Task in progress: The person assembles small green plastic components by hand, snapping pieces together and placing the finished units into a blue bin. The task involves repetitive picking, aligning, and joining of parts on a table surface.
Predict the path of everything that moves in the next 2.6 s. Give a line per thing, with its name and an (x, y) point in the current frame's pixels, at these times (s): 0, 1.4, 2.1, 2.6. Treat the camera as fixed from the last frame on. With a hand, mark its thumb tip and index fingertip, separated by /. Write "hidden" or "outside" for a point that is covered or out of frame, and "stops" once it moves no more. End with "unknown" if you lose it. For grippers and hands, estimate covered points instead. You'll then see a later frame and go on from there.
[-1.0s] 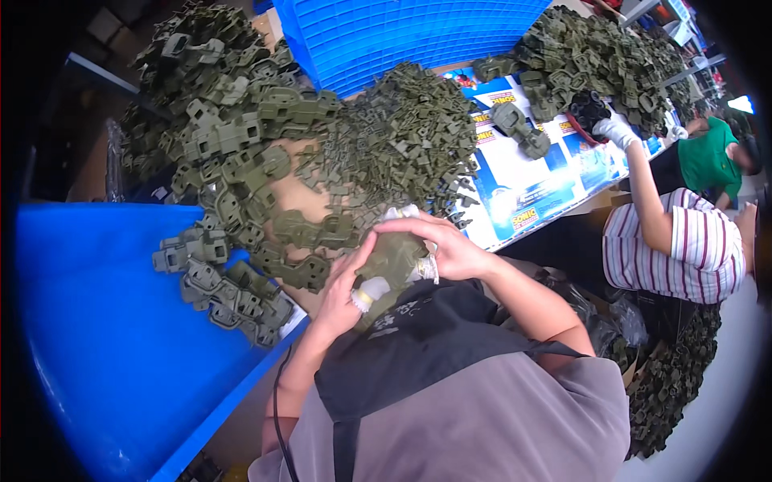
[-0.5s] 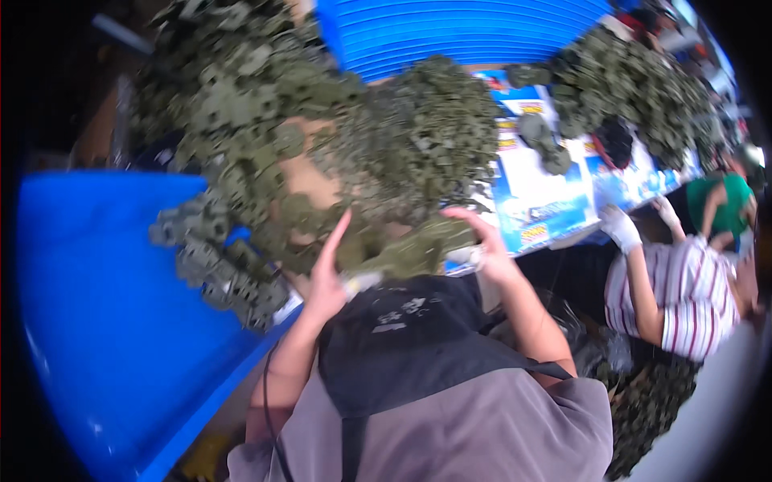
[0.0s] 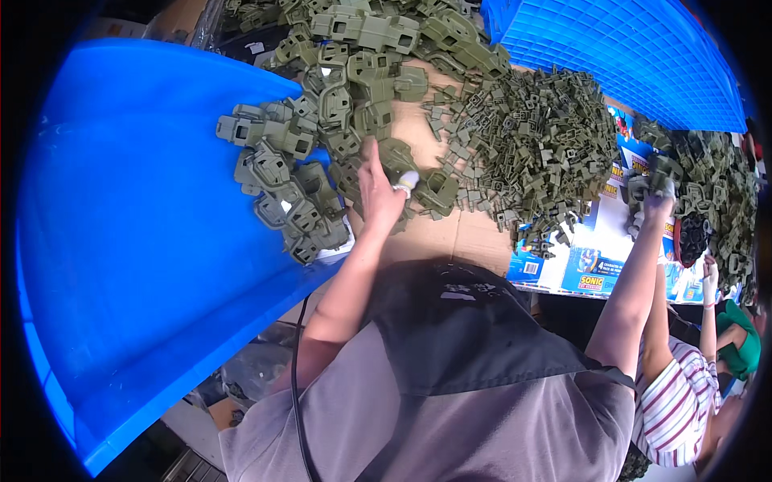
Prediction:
green plastic toy vehicle shell: (661, 172) (650, 204) stops
green plastic toy vehicle shell: (410, 175) (414, 220) (447, 247) (445, 253)
left hand: (402, 184)/(373, 141) (385, 221)/(417, 203) (456, 265)/(463, 218) (449, 272)/(464, 230)
right hand: (669, 181)/(665, 172) (523, 246)/(526, 235) (497, 253)/(492, 238) (492, 255)/(486, 242)

